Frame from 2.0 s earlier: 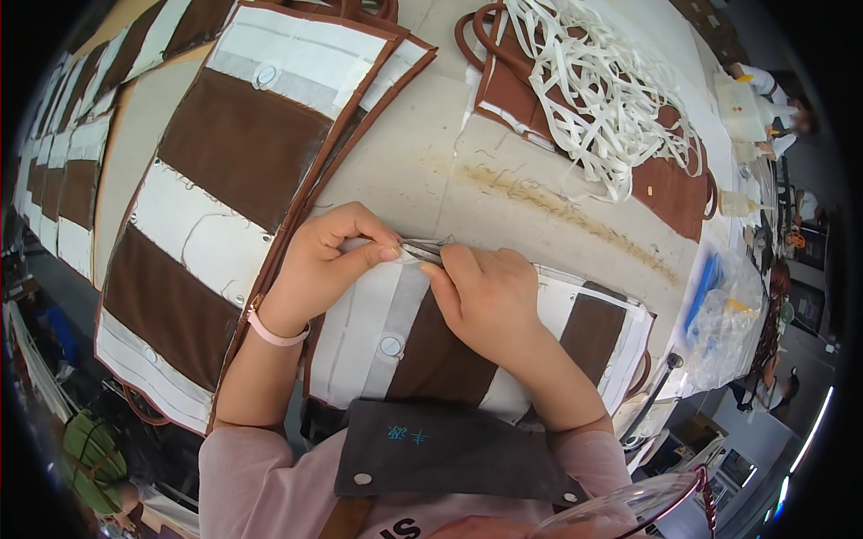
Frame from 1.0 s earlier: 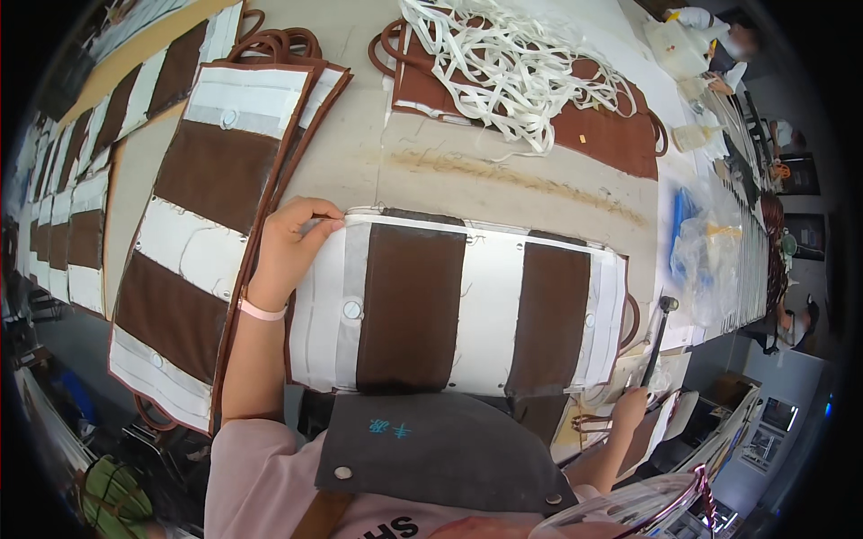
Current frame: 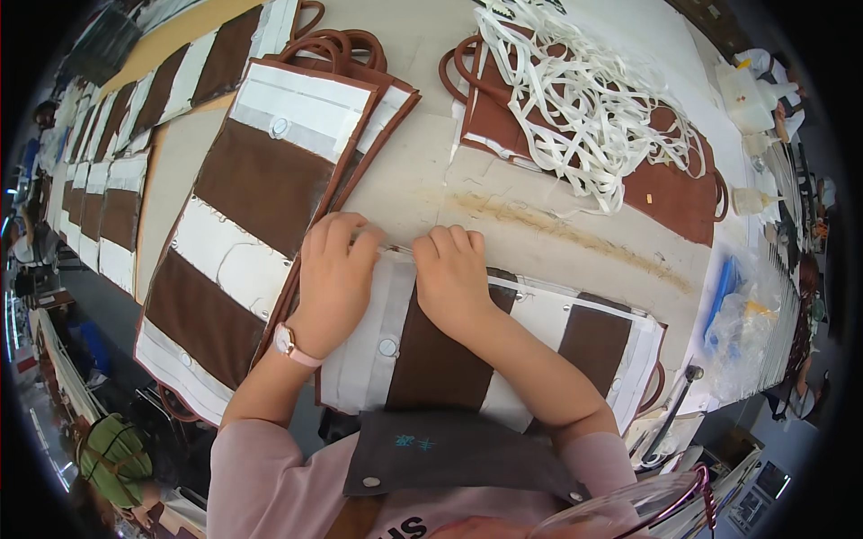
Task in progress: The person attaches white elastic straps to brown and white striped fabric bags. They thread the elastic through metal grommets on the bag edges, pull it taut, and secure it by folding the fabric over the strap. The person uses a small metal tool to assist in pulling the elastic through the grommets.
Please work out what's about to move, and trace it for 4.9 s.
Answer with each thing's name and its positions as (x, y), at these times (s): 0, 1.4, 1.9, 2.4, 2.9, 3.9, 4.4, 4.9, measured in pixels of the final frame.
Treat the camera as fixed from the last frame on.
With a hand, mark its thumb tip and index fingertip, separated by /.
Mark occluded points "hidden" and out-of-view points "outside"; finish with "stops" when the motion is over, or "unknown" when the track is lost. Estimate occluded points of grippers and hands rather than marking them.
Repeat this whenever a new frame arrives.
left hand: (373, 256)/(379, 238) (400, 311)/(387, 259) (396, 309)/(381, 261) (386, 308)/(374, 260) (390, 305)/(373, 259) (379, 298)/(372, 253) (380, 302)/(378, 256) (381, 301)/(381, 257)
right hand: (422, 264)/(420, 256) (408, 260)/(402, 249) (403, 272)/(388, 248) (397, 267)/(387, 246) (397, 267)/(387, 248) (409, 279)/(396, 257) (412, 275)/(401, 253) (409, 294)/(395, 265)

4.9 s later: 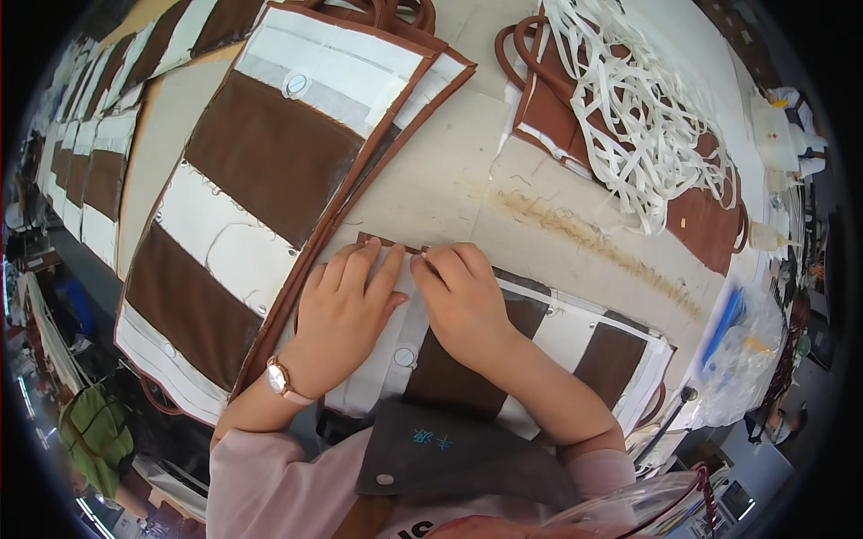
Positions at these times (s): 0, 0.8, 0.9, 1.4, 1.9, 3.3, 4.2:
left hand: (397, 300)/(403, 251) (388, 297)/(393, 245) (388, 296)/(392, 243) (427, 320)/(416, 256) (413, 315)/(418, 254) (422, 311)/(414, 256) (437, 315)/(435, 260)
right hand: (430, 294)/(418, 261) (414, 296)/(409, 257) (412, 295)/(407, 259) (438, 258)/(443, 253) (438, 264)/(432, 253) (439, 276)/(440, 258) (461, 294)/(455, 279)

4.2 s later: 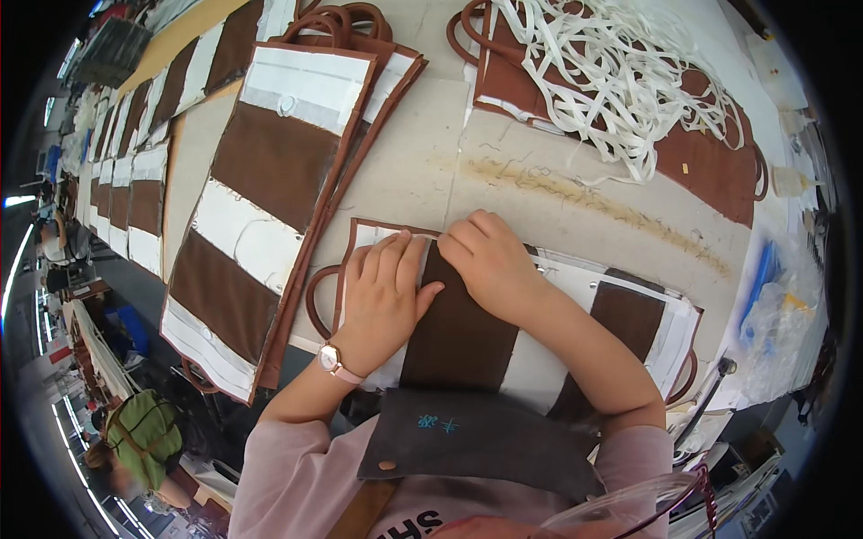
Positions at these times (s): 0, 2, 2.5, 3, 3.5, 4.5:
white elastic strip: (558, 265) (571, 263) (596, 275) (595, 274) (596, 274) (608, 278)
left hand: (435, 286)/(422, 232) (450, 291)/(454, 244) (470, 303)/(485, 257) (476, 301)/(491, 254) (474, 300)/(478, 253) (497, 314)/(512, 267)
right hand: (455, 264)/(447, 249) (490, 277)/(486, 261) (523, 260)/(518, 247) (521, 281)/(518, 269) (523, 274)/(507, 254) (543, 265)/(539, 252)

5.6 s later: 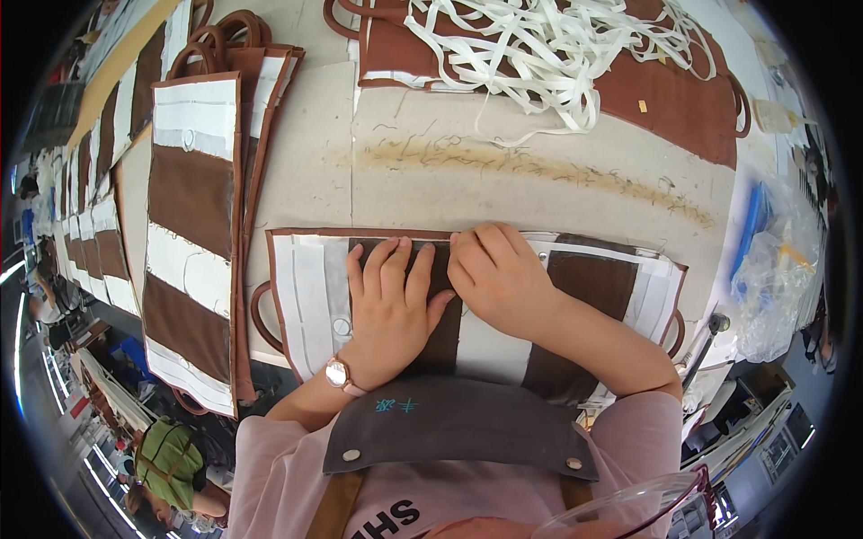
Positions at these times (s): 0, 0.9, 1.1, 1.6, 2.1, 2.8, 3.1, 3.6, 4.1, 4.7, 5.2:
white elastic strip: (542, 245) (546, 245) (545, 244) (546, 243) (545, 245) (545, 245) (546, 245) (558, 244) (567, 247) (510, 221) (472, 229)
left hand: (440, 293)/(442, 247) (409, 286)/(414, 237) (403, 280)/(408, 234) (393, 275)/(403, 234) (392, 249)/(394, 232) (393, 245)/(381, 235) (385, 245)/(367, 239) (443, 302)/(452, 249) (451, 293)/(450, 243) (433, 269)/(437, 230) (436, 271)/(443, 237)
right hand: (469, 276)/(461, 251) (463, 268)/(454, 251) (464, 269)/(455, 252) (457, 263)/(438, 236) (457, 263)/(438, 240) (453, 264)/(437, 240) (455, 263)/(442, 244) (473, 246)/(466, 236) (485, 266)/(472, 247) (542, 239)/(551, 227) (494, 234)/(490, 227)

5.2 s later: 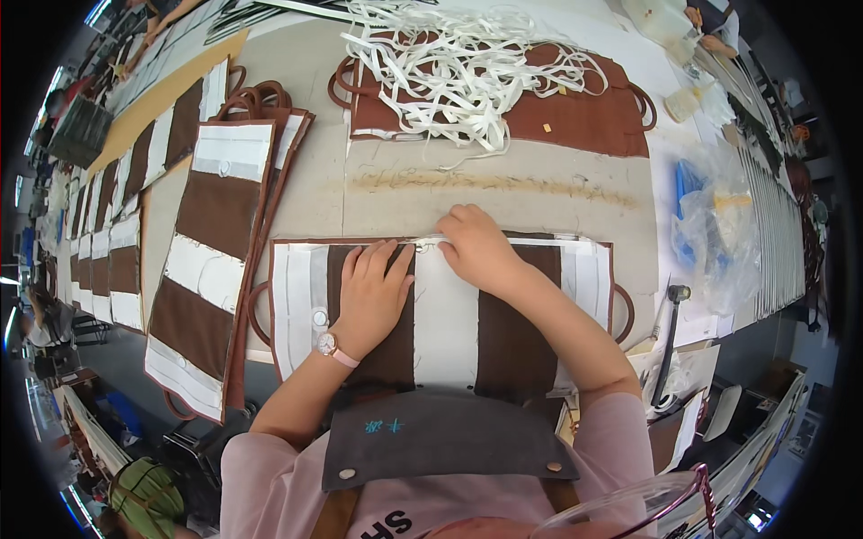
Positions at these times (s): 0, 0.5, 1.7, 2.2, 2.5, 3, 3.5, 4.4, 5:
white elastic strip: (431, 241) (503, 246) (539, 243) (544, 245) (551, 245) (551, 245) (549, 247) (560, 248) (511, 253)
left hand: (407, 278)/(409, 246) (407, 274)/(414, 244) (431, 275)/(436, 243) (454, 284)/(448, 241) (467, 287)/(480, 249) (467, 284)/(468, 243) (468, 279)/(467, 244) (471, 278)/(485, 242) (480, 292)/(499, 262)
right hand: (449, 245)/(445, 238) (439, 258)/(426, 253) (479, 258)/(466, 251) (479, 248)/(472, 239) (489, 246)/(484, 240) (491, 266)/(486, 255) (491, 272)/(482, 261) (506, 272)/(497, 256) (528, 259)/(524, 245)

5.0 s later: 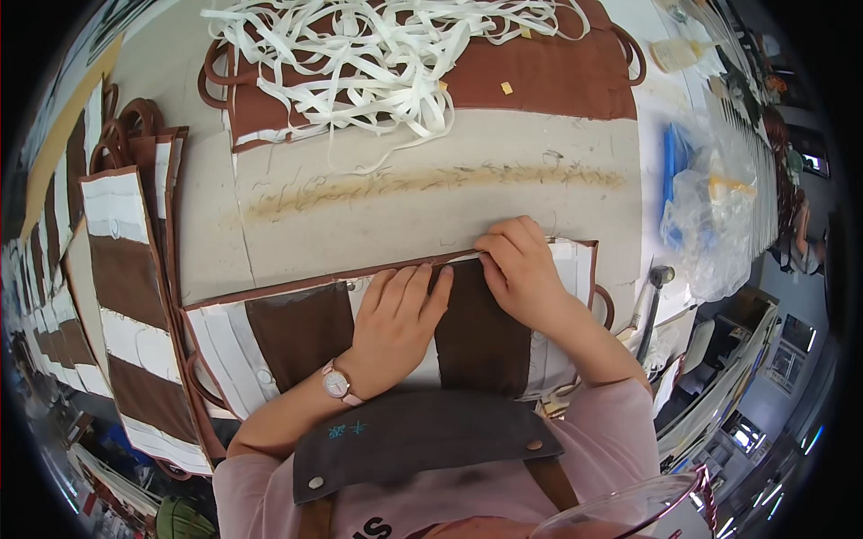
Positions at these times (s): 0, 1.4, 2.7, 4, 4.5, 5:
white elastic strip: (465, 257) (484, 255) (488, 251) hidden (517, 248) hidden
left hand: (432, 307)/(451, 273) (450, 313)/(459, 269) (467, 310)/(477, 259) (451, 316)/(455, 266) (453, 313)/(469, 266) (490, 305)/(500, 257)
right hand: (487, 259)/(481, 247) (506, 257)/(502, 241) (505, 253)/(503, 238) (491, 285)/(466, 261) (518, 252)/(516, 235) (525, 256)/(517, 247)

